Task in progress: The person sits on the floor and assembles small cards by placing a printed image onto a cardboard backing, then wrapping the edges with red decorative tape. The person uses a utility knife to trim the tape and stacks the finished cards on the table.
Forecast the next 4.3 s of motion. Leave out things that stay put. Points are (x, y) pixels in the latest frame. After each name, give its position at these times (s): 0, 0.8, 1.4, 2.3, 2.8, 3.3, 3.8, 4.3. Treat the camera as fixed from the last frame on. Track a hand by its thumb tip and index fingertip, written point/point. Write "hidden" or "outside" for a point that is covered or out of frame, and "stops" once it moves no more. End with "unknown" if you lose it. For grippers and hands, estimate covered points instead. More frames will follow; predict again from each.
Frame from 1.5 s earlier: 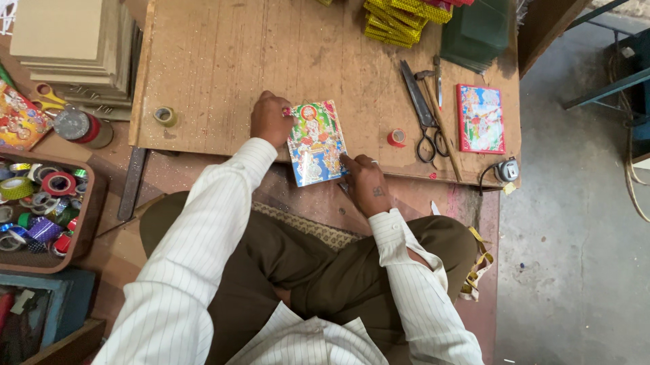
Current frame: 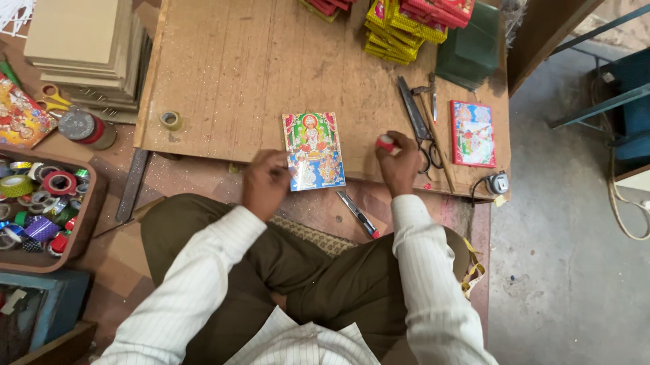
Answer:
red decorative tape roll: (386, 144) (321, 193) (307, 208) (293, 197) stops
left hand: (292, 172)/(290, 154) (320, 201)/(317, 185) (306, 214)/(300, 212) (292, 195)/(286, 195) (293, 193)/(286, 195) (293, 193)/(286, 194) (294, 194)/(290, 197) (296, 193)/(293, 196)
right hand: (376, 150)/(384, 135) (333, 197)/(331, 192) (332, 201)/(333, 202) (345, 191)/(346, 194) (346, 190)/(346, 194) (345, 189)/(346, 193) (345, 188)/(344, 194) (309, 194)/(319, 190)

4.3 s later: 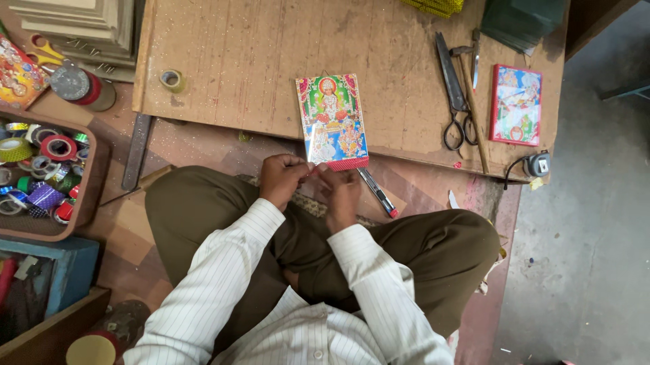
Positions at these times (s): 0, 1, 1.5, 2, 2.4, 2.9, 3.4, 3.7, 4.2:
left hand: (311, 164)/(308, 168) (309, 160)/(306, 162) (309, 160)/(306, 162) (310, 157)/(306, 157) (320, 156)/(315, 136) (323, 156)/(318, 136) (326, 158)/(318, 140) (322, 158)/(315, 139) (314, 146)/(307, 126)
right hand: (325, 166)/(336, 162) (369, 152)/(363, 151) (366, 155)/(370, 147) (351, 159)/(358, 141) (352, 159)/(358, 142) (348, 158)/(357, 142) (348, 157)/(355, 143) (359, 158)/(356, 142) (362, 153)/(362, 133)

